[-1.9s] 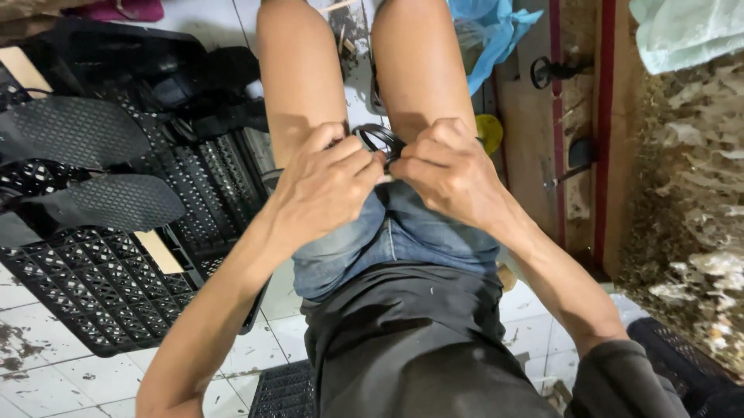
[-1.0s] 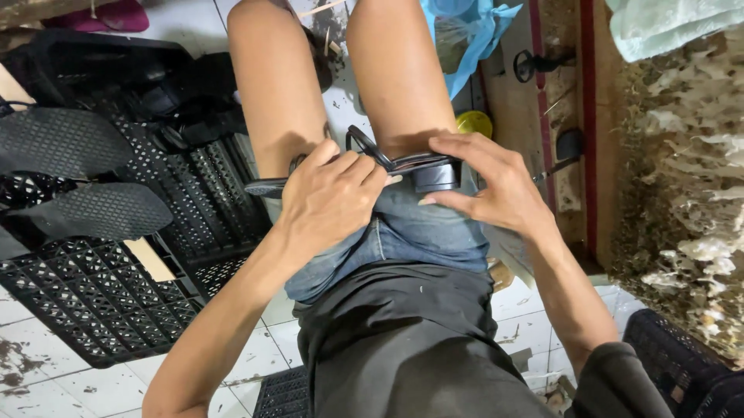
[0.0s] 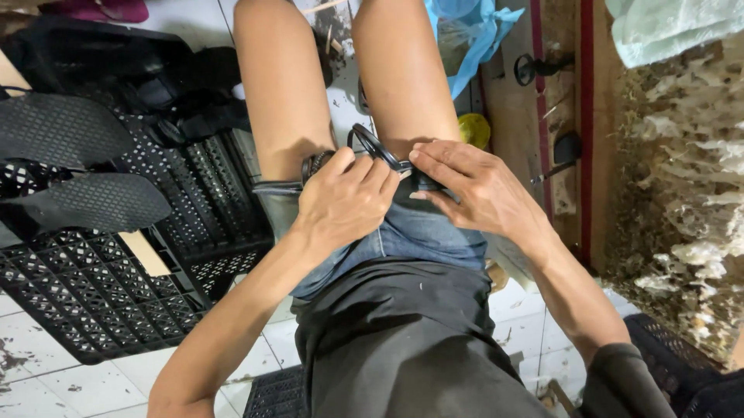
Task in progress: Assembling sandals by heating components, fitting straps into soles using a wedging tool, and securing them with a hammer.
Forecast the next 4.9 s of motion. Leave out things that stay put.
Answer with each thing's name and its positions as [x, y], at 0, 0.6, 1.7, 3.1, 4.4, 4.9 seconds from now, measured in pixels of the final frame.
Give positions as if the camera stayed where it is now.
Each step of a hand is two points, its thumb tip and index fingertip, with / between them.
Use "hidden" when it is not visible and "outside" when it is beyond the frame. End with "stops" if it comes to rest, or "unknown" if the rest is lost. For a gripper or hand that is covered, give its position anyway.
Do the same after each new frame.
black block-heel strappy sandal: [378, 166] [376, 111] [458, 122] [395, 186] [337, 176] [342, 181]
left hand: [374, 179]/[378, 184] [393, 214]/[362, 186] [422, 239]/[390, 197] [370, 213]/[346, 232] [337, 164]/[317, 96] [342, 183]/[315, 95]
right hand: [412, 188]/[408, 158] [440, 190]/[444, 146] [434, 224]/[433, 180] [402, 208]/[420, 231] outside [380, 88]/[378, 62]

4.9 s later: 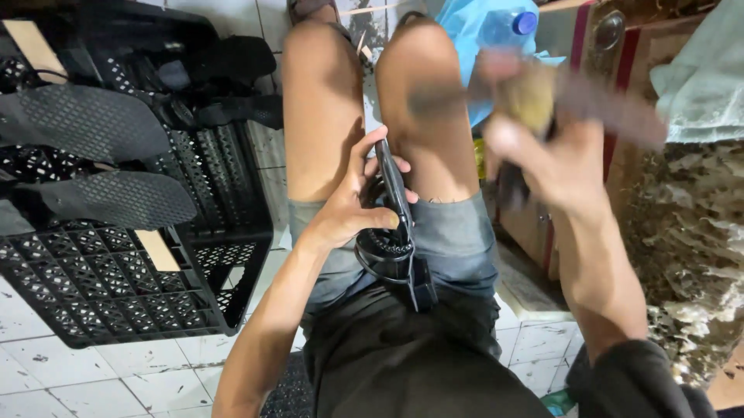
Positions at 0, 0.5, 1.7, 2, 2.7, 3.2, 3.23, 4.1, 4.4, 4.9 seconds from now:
black block-heel strappy sandal: [398, 223] [402, 233] [411, 243] [431, 274] [442, 353] [444, 372] [444, 374] [441, 234] [403, 222] [399, 219]
rusty cobbler's hammer: [532, 110] [509, 226] [531, 255] [592, 318] [618, 411] [609, 401] [611, 401] [523, 362] [546, 381] [518, 315]
left hand: [398, 226]/[379, 133] [409, 238]/[397, 145] [422, 248]/[398, 153] [445, 292]/[428, 205] [461, 369]/[465, 325] [459, 385]/[463, 354] [460, 386]/[464, 357] [445, 299]/[398, 237] [437, 306]/[414, 262] [430, 308]/[408, 262]
right hand: [475, 165]/[472, 135] [450, 241]/[455, 216] [470, 257]/[479, 232] [529, 321]/[543, 288] outside/[549, 391] [542, 410]/[539, 377] [540, 410]/[541, 379] [473, 331]/[497, 319] [495, 368]/[509, 346] [482, 318]/[480, 300]

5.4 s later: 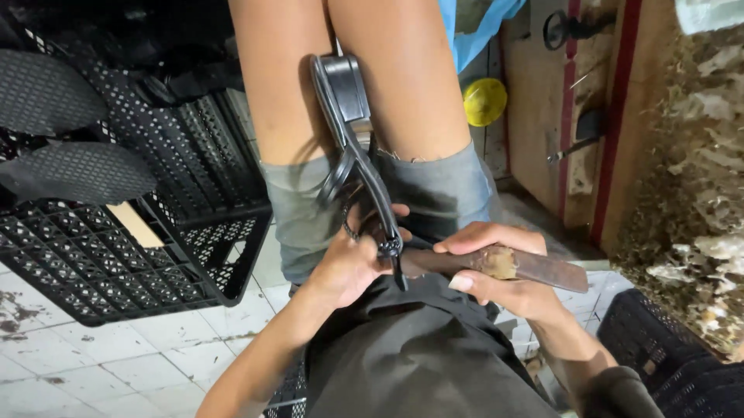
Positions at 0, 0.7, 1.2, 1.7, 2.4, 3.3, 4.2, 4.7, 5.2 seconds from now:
black block-heel strappy sandal: [360, 168] [358, 169] [354, 163] [357, 164] [364, 170] [384, 216] [390, 219] [391, 219] [382, 216]
rusty cobbler's hammer: [494, 264] [489, 234] [481, 251] [493, 226] [449, 156] [487, 258] [487, 206] [493, 201] [492, 212]
left hand: [388, 246]/[386, 209] [394, 233]/[390, 202] [388, 238]/[389, 203] [381, 213]/[384, 195] [369, 186]/[377, 192] [378, 229]/[350, 114] [362, 205]/[350, 111] [360, 197]/[353, 105] [353, 184]/[358, 111]
right hand: [450, 280]/[451, 250] [429, 240]/[426, 216] [427, 255]/[430, 228] [441, 232]/[444, 208] [380, 149]/[382, 117] [443, 284]/[441, 250] [416, 206]/[414, 178] [411, 197]/[412, 172] [418, 205]/[414, 175]

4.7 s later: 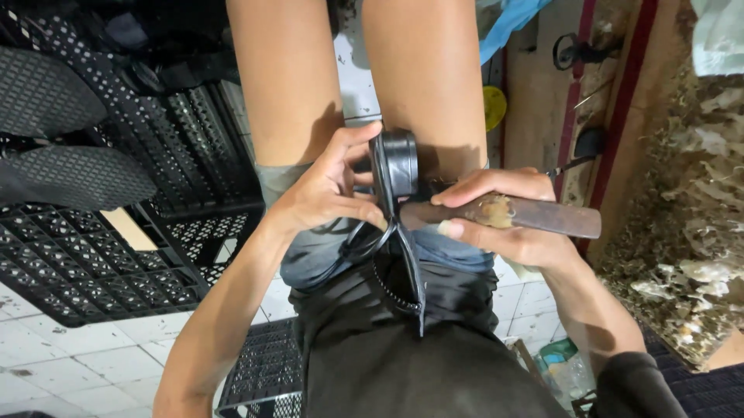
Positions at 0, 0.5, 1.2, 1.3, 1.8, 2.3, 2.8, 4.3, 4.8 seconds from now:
black block-heel strappy sandal: [395, 226] [388, 225] [392, 209] [389, 205] [390, 242] [387, 248] [382, 236] [393, 152] [393, 152]
rusty cobbler's hammer: [498, 214] [501, 227] [489, 198] [528, 175] [605, 223] [616, 298] [560, 249] outside outside
left hand: [381, 217]/[380, 125] [382, 210]/[386, 132] [389, 120]/[395, 97] [383, 118]/[388, 94] [431, 244]/[412, 166] [450, 300]/[440, 231] [442, 269]/[420, 197] unknown
right hand: [442, 227]/[445, 204] [454, 240]/[450, 209] [439, 179]/[443, 149] [474, 153]/[478, 131] [528, 256]/[527, 206] [546, 395]/[545, 333] [487, 350]/[473, 299] unknown

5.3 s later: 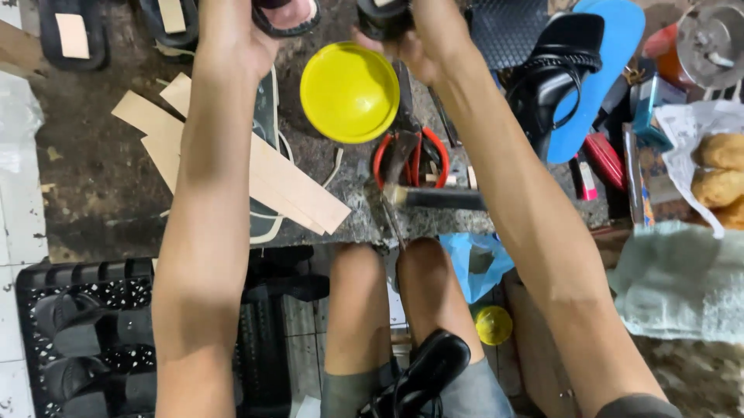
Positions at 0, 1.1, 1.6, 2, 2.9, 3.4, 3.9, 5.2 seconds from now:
black strappy sandal upper: [285, 14] outside outside outside outside outside outside outside
black strappy sandal upper: [384, 16] outside outside outside outside outside outside outside

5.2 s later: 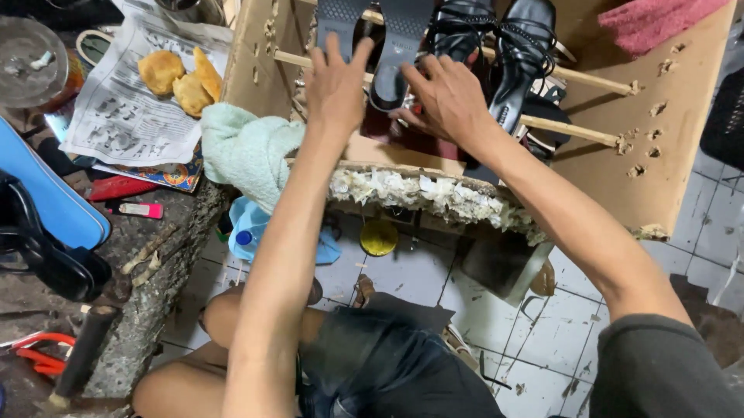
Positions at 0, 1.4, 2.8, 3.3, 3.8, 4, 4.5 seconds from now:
rusty cobbler's hammer: [81, 358] [81, 358] hidden hidden hidden [278, 376] [299, 403]
left hand: [338, 97]/[370, 42] [264, 412]/[247, 378] outside outside outside outside/[211, 417] outside/[214, 414]
right hand: [389, 115]/[406, 68] [251, 408]/[237, 394] outside outside unknown

